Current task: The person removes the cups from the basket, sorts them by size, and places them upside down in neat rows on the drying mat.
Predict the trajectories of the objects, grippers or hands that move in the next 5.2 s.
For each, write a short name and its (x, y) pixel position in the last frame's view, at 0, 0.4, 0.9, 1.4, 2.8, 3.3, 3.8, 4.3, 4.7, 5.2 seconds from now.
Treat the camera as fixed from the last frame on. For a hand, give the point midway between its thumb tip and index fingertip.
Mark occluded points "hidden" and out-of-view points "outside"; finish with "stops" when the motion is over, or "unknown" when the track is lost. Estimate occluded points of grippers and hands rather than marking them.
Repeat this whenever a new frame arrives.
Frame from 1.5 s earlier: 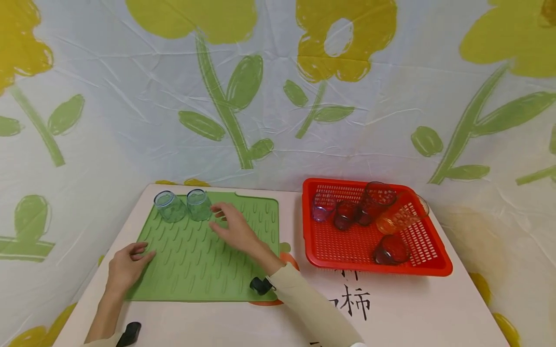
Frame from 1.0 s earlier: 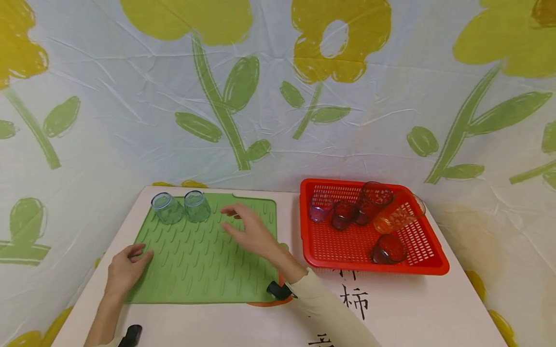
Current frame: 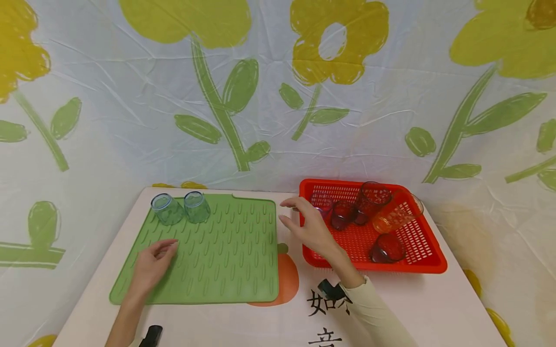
smoky gray cup: (387, 249) (387, 249) (387, 249) (387, 249) (369, 241) (347, 235) (320, 229) (303, 224) (289, 226) (276, 226)
left hand: (175, 245) (191, 239) (204, 234) (221, 234) (272, 240) (287, 232) (297, 221) (294, 216) (285, 215) (278, 215)
right hand: (281, 213) (312, 210) (342, 213) (368, 233) (368, 239) (348, 232) (323, 223) (307, 222) (299, 227) (283, 229)

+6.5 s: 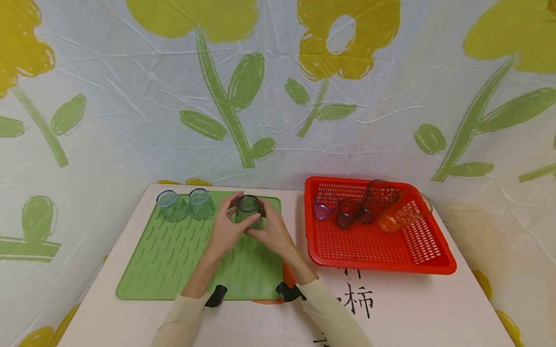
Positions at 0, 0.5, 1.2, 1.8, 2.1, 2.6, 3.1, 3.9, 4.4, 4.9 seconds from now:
smoky gray cup: (249, 211) (241, 200) (235, 200) (230, 199) stops
left hand: (251, 204) (225, 208) (215, 235) (217, 239) (216, 241) (214, 243) (220, 248) stops
right hand: (249, 214) (242, 201) (236, 199) (231, 199) stops

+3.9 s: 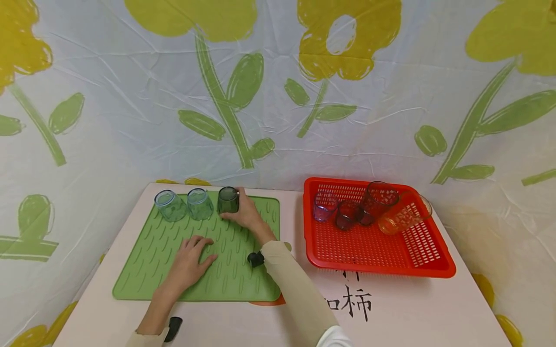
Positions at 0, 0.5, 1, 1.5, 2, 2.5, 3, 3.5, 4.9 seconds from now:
right hand: (228, 201) (229, 200) (228, 203) (228, 204) (228, 204) (232, 206) (238, 209) (250, 208) (321, 188)

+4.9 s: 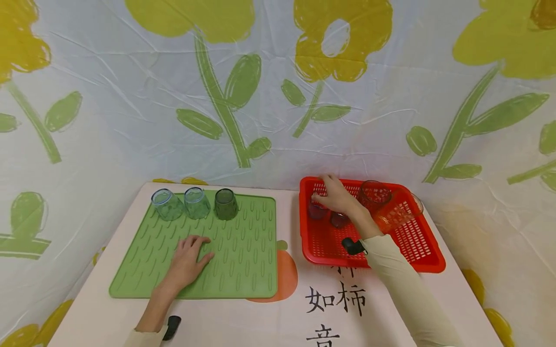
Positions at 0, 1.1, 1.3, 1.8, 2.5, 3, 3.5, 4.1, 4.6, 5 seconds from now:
clear blue cup: (318, 207) (318, 207) (318, 207) (320, 205) (321, 203) (309, 210) (290, 222) (273, 230) (266, 238) (260, 243)
left hand: (211, 250) (211, 250) (211, 250) (211, 250) (211, 250) (220, 247) (245, 236) (265, 238) (262, 246) (254, 248)
right hand: (316, 187) (317, 204) (316, 205) (319, 203) (317, 199) (303, 208) (285, 219) (269, 228) (267, 235) (265, 241)

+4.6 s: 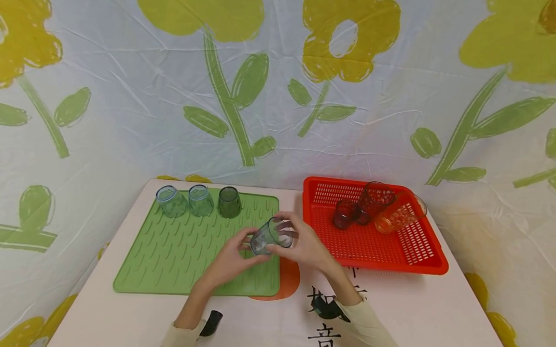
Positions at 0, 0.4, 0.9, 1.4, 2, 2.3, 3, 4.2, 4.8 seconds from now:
clear blue cup: (270, 236) (265, 241) (262, 245) (259, 248) (253, 249) (249, 247) (239, 226) (196, 214) (175, 219)
left hand: (266, 244) (258, 246) (250, 242) (253, 240) (254, 241) (241, 238) (219, 252) (212, 261) (211, 261)
right hand: (271, 233) (269, 239) (264, 250) (258, 253) (249, 253) (247, 249) (238, 225) (197, 213) (174, 218)

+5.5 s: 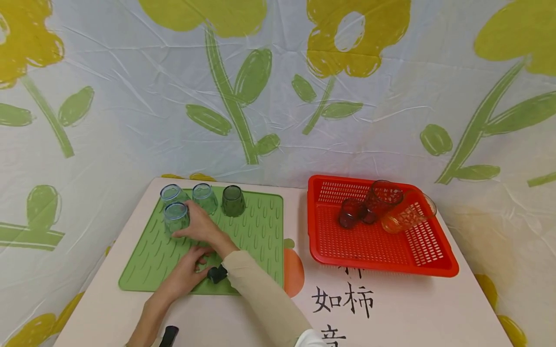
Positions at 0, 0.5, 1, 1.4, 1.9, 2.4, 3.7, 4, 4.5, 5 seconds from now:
clear blue cup: (178, 220) (176, 219) (170, 223) stops
right hand: (176, 218) (176, 218) (169, 222) (167, 223) (168, 225) (175, 226) (208, 217) (224, 212) (254, 200) (288, 194)

